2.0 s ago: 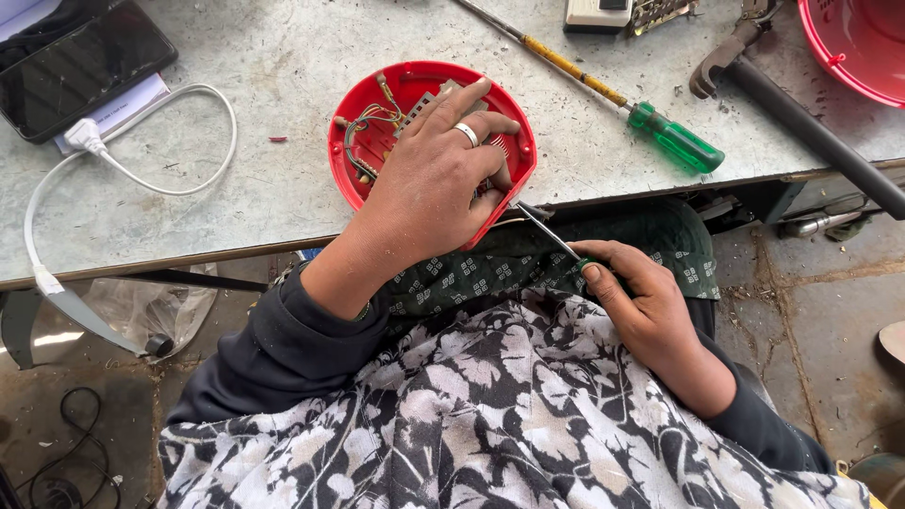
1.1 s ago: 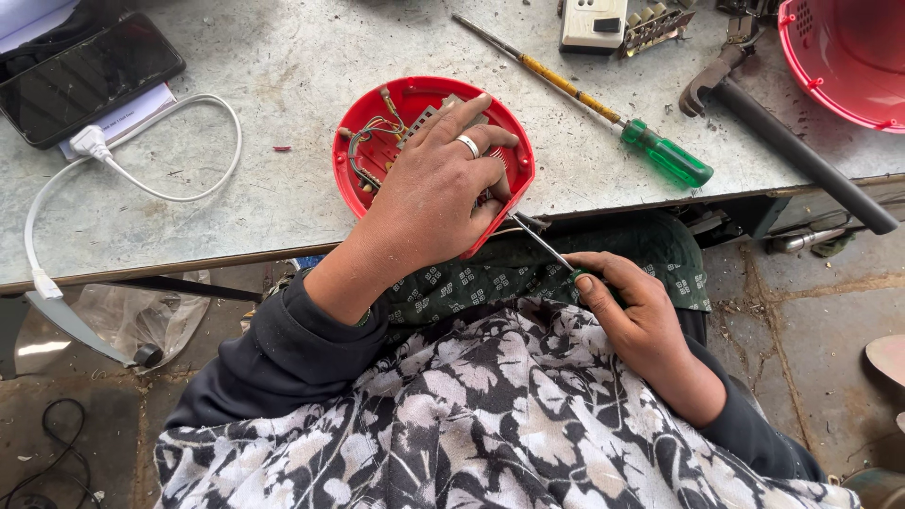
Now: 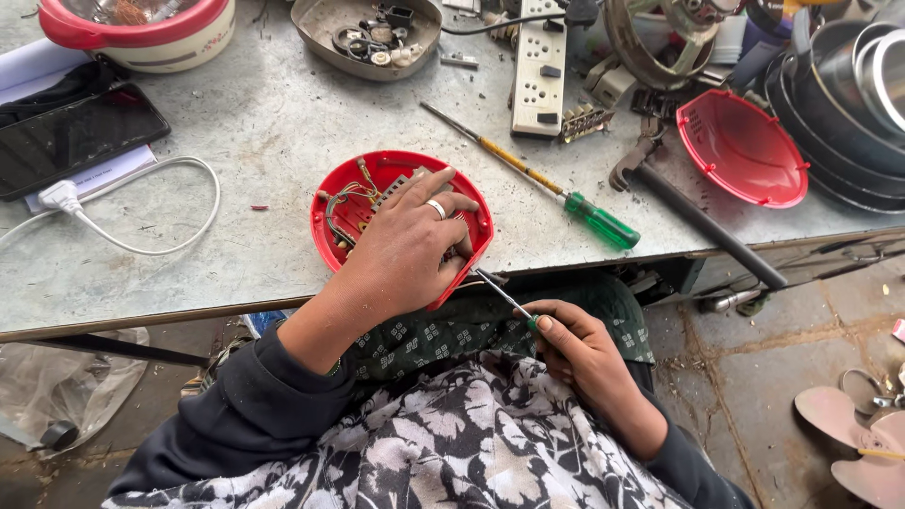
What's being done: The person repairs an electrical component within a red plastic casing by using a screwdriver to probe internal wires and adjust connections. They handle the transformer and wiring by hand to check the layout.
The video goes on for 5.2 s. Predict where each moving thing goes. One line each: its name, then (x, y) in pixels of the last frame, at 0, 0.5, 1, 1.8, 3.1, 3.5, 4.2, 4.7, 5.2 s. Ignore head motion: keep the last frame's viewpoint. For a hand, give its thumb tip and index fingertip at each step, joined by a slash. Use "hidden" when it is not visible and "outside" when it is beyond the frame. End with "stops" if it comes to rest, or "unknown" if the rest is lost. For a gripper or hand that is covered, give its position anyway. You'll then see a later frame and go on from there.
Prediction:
short green-handled screwdriver with bare steel shaft: (529, 317) (526, 309) (524, 310) (548, 325) (537, 323) (527, 305) (540, 303) (557, 304) (577, 294)
right hand: (545, 322)/(523, 312) (535, 332)/(530, 301) (528, 327)/(525, 292) (562, 333)/(543, 312) (546, 332)/(531, 313) (544, 335)/(531, 300) (544, 316)/(546, 292) (562, 323)/(558, 294) (579, 310)/(576, 290)

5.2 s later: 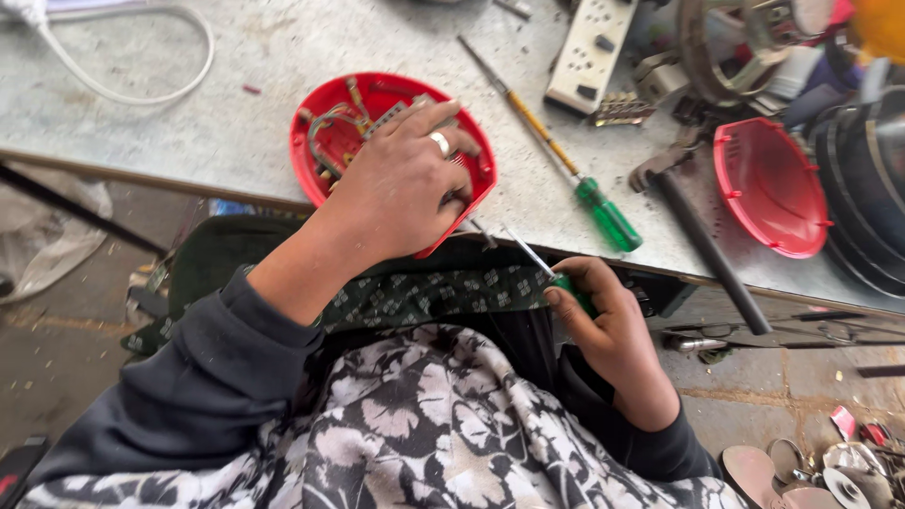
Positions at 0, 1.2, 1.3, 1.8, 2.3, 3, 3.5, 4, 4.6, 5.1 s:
short green-handled screwdriver with bare steel shaft: (553, 276) (531, 278) (530, 278) (527, 276) (530, 278) (508, 276) (506, 266) (521, 276) stops
right hand: (550, 292)/(553, 272) (530, 292)/(531, 272) (528, 292)/(531, 272) (524, 290)/(527, 270) (525, 294)/(530, 273) (501, 291)/(504, 269) (520, 287)/(509, 265) (532, 293)/(521, 255) (530, 285)/(530, 259) (526, 288)/(529, 259)

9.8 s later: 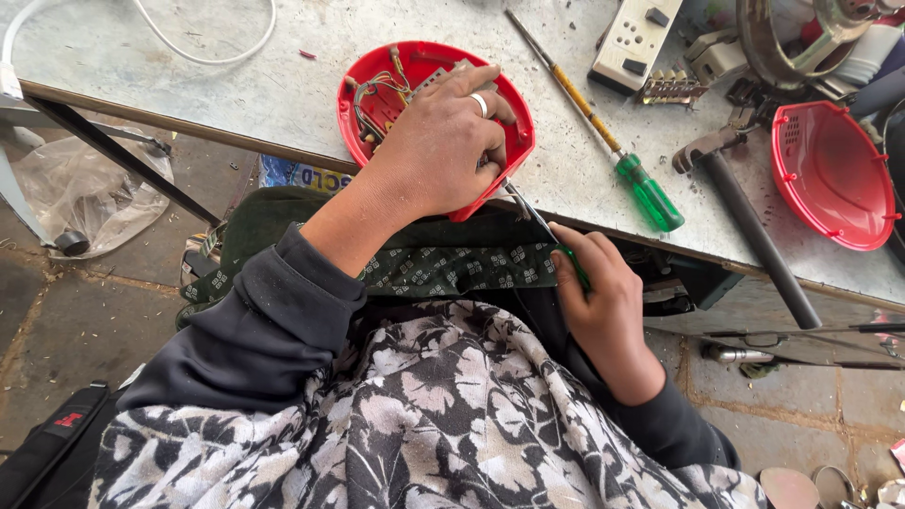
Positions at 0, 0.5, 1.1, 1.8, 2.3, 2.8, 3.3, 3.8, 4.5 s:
right hand: (556, 255)/(554, 225) (560, 254)/(557, 222) (562, 247)/(574, 222) (561, 243)/(572, 225) (560, 243)/(568, 218) (557, 244)/(566, 221) (558, 242)/(570, 216) (549, 247)/(554, 223) (567, 248)/(571, 228)

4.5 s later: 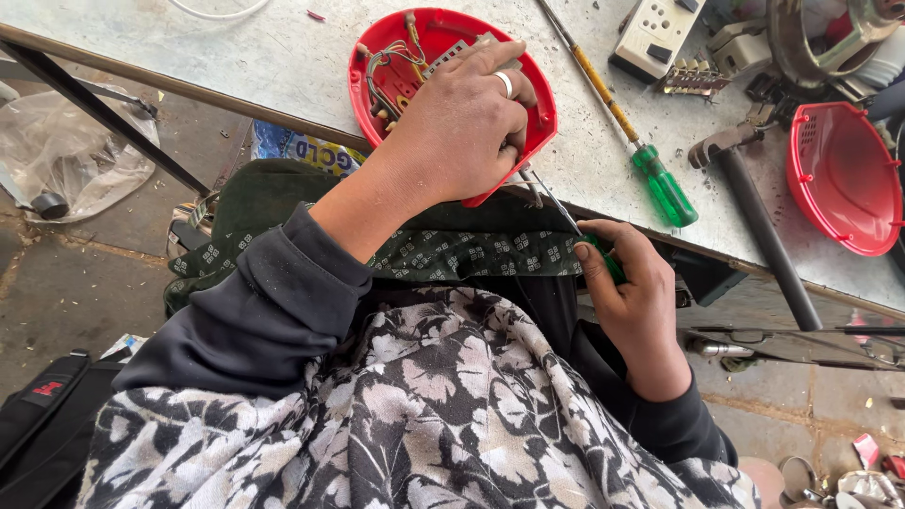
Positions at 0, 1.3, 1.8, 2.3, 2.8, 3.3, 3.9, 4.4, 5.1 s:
red plastic casing with transformer and wiring: (452, 103) (453, 103) (453, 104) (451, 104) (453, 104) (456, 108) (449, 84) stops
short green-handled screwdriver with bare steel shaft: (581, 235) (570, 235) (572, 231) (571, 231) (578, 224) (545, 172) (606, 157) (604, 152) (614, 134)
small metal screw fitting: hidden hidden hidden hidden hidden hidden hidden (570, 138) (591, 146)
left hand: (510, 134)/(508, 143) (513, 135)/(509, 144) (512, 134)/(508, 143) (509, 135)/(506, 143) (508, 127)/(505, 139) (519, 117)/(510, 114) (562, 191)/(564, 183) (548, 164)/(549, 154) (595, 168)/(585, 159)
right hand: (581, 246)/(586, 225) (579, 242)/(568, 229) (567, 244)/(576, 227) (566, 241)/(571, 214) (573, 232)/(577, 223) (523, 181)/(541, 164) (589, 154)/(606, 140) (589, 152)/(599, 138) (594, 148)/(603, 137)

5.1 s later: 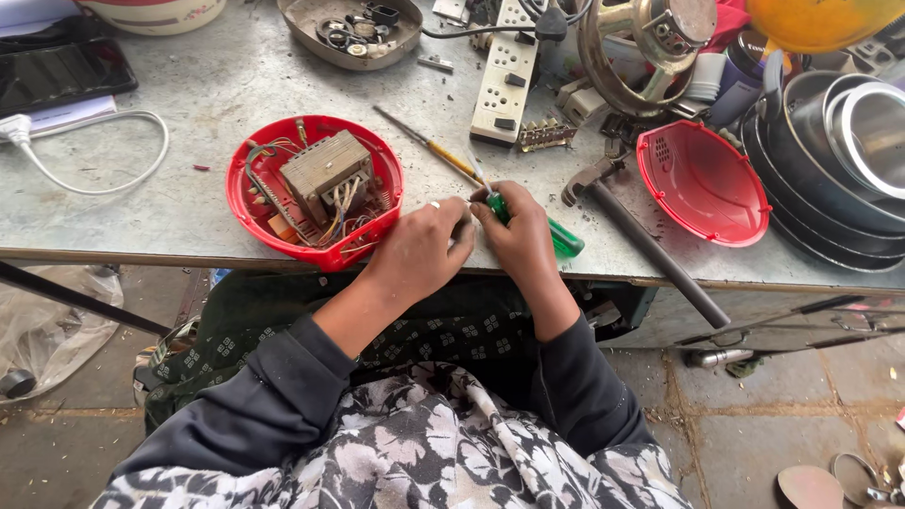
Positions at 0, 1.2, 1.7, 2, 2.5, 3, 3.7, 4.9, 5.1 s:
short green-handled screwdriver with bare steel shaft: (489, 192) (500, 194) (502, 192) (513, 190) (519, 192) (506, 196) (513, 190) (517, 190) (495, 193)
small metal screw fitting: (470, 208) (481, 200) (477, 201) (484, 204) (489, 208) (486, 207) (493, 200) (471, 196) (471, 196)
left hand: (473, 227)/(462, 221) (478, 204)/(466, 198) (479, 210)/(473, 192) (481, 210)/(474, 195) (483, 207)/(479, 201) (476, 204)/(476, 203) (479, 205)/(480, 197) (400, 310)/(423, 286) (276, 319)/(285, 274)
right hand: (476, 209)/(482, 197) (484, 208)/(491, 198) (487, 206)/(491, 199) (493, 202)/(495, 198) (499, 202)/(503, 198) (490, 210)/(501, 199) (494, 205)/(501, 194) (495, 197)/(499, 196) (483, 202)/(491, 195)

